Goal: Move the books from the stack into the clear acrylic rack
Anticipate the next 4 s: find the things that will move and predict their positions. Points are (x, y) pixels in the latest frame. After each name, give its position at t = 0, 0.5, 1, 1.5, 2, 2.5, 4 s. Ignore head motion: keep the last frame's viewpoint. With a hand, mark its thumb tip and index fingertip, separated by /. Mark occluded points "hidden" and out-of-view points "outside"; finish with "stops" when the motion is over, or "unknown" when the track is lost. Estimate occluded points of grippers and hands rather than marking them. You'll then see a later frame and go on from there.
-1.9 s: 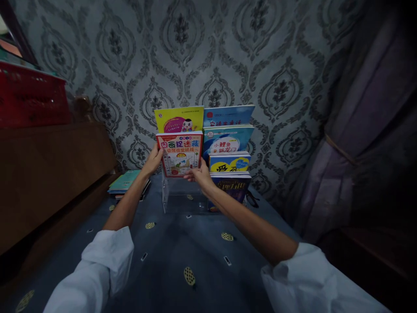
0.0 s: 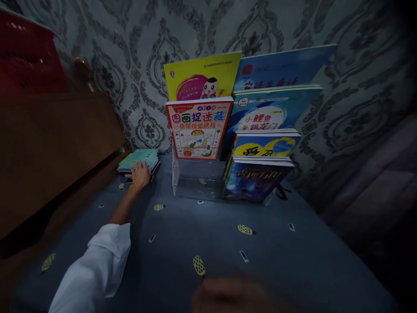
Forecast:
teal Journey to the West book: (138, 160) (139, 158) (137, 166) (135, 178) (144, 216) (152, 226) (218, 265)

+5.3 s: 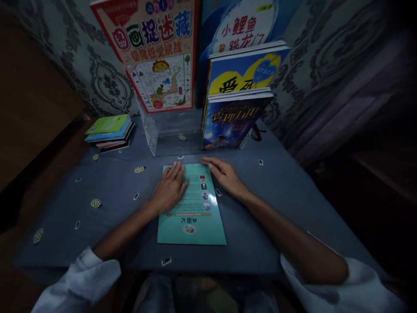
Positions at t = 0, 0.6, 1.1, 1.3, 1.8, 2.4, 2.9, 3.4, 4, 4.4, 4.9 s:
teal Journey to the West book: (190, 202) (190, 202) (191, 203) (191, 202) (191, 195) (189, 190) stops
left hand: (187, 181)/(185, 167) (206, 186)/(214, 174) (205, 190)/(214, 178) (198, 194)/(204, 180) (196, 182)/(201, 171) (188, 174)/(192, 165) (169, 171)/(170, 162) (181, 168)/(182, 159) (201, 165)/(205, 156) (202, 166)/(207, 158) (205, 177)/(212, 168)
right hand: (207, 164)/(198, 158) (208, 160)/(200, 157) (206, 168)/(197, 165) (204, 172)/(194, 170) (201, 168)/(191, 164) (198, 169)/(190, 162) (199, 169)/(193, 163) (200, 169)/(193, 162) (209, 162)/(200, 153) (212, 159)/(205, 150) (210, 159)/(202, 153)

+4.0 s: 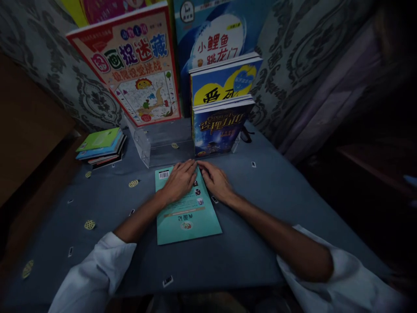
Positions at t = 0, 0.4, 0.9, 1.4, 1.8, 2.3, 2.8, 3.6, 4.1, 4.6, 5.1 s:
left hand: (195, 174)/(198, 163) (196, 175)/(201, 166) (200, 186)/(206, 176) (204, 199)/(210, 189) (208, 216)/(217, 205) (213, 248)/(227, 236) (208, 220)/(214, 207) (156, 183)/(161, 173) (153, 196)/(161, 187) (151, 228)/(161, 214) (147, 261)/(160, 244)
right hand: (202, 171)/(193, 162) (205, 167)/(198, 158) (203, 167)/(194, 161) (202, 168)/(193, 164) (201, 169)/(193, 165) (201, 171)/(192, 166) (200, 172)/(192, 166) (188, 178)/(182, 170) (163, 213)/(151, 207) (163, 246)/(153, 238) (177, 268)/(158, 261)

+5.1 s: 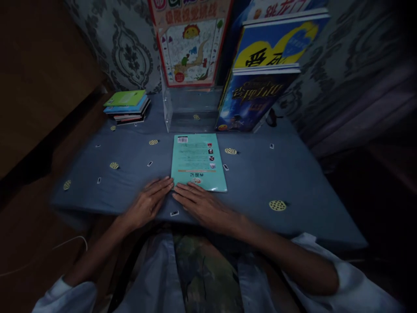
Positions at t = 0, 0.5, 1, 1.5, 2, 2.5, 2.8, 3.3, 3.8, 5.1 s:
left hand: (163, 196)/(177, 184) (177, 201)/(195, 190) (210, 202)/(227, 195) (203, 181)/(209, 173) (189, 143)/(191, 137) (216, 139)/(220, 135) (215, 138)/(220, 134) (213, 138)/(219, 129) (216, 146)/(219, 134) (216, 197)/(226, 177)
right hand: (186, 205)/(172, 197) (212, 208)/(195, 197) (236, 208)/(220, 196) (237, 206)/(223, 196) (226, 176)/(214, 168) (226, 172)/(215, 164) (223, 160)/(213, 150) (217, 141)/(209, 133) (220, 149)/(211, 140) (228, 201)/(219, 182)

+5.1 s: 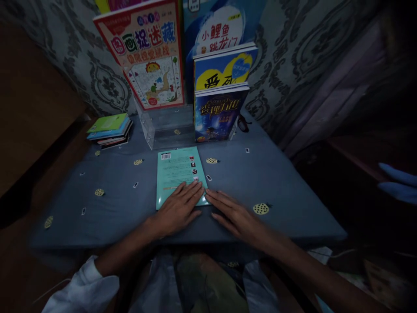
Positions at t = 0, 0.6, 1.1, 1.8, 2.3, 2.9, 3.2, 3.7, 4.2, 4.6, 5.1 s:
teal Journey to the West book: (182, 177) (182, 184) (183, 208) (172, 167) (178, 176) stops
left hand: (201, 210)/(207, 188) (180, 222)/(177, 191) (161, 240)/(176, 221) (145, 170)/(154, 166) (161, 174)/(157, 165) (165, 166)/(161, 155) (172, 163)/(171, 153) (184, 160)/(189, 151) (188, 158)/(198, 150) (188, 157)/(198, 151) (189, 168)/(201, 160)
right hand: (213, 213)/(201, 195) (213, 228)/(202, 207) (221, 248)/(204, 237) (200, 173)/(197, 174) (196, 177)/(195, 171) (190, 169)/(187, 160) (191, 169)/(187, 160) (191, 169)/(187, 159) (191, 169)/(188, 159) (193, 168)/(188, 159) (197, 177)/(191, 167)

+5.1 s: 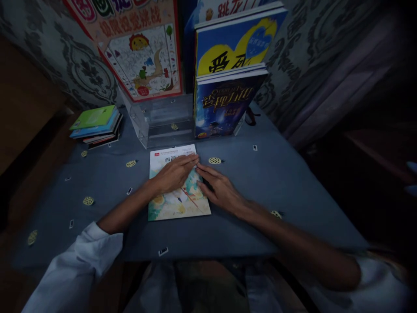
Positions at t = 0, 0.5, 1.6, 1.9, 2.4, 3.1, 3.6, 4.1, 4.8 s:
teal Journey to the West book: (177, 181) (175, 186) (175, 171) (175, 172) (174, 172) (172, 175) (173, 174) stops
left hand: (189, 170)/(202, 161) (193, 190)/(207, 180) (192, 179)/(203, 169) (197, 205)/(208, 194) (188, 224)/(195, 202) (158, 227)/(160, 206) (157, 225)/(158, 203) (158, 226)/(159, 203) (160, 165)/(161, 156)
right hand: (198, 182)/(191, 169) (200, 215)/(194, 191) (197, 203)/(197, 174) (198, 202)/(198, 174) (199, 203)/(192, 185) (165, 230)/(153, 205) (152, 180)/(147, 167) (170, 160)/(170, 147) (186, 160)/(185, 147)

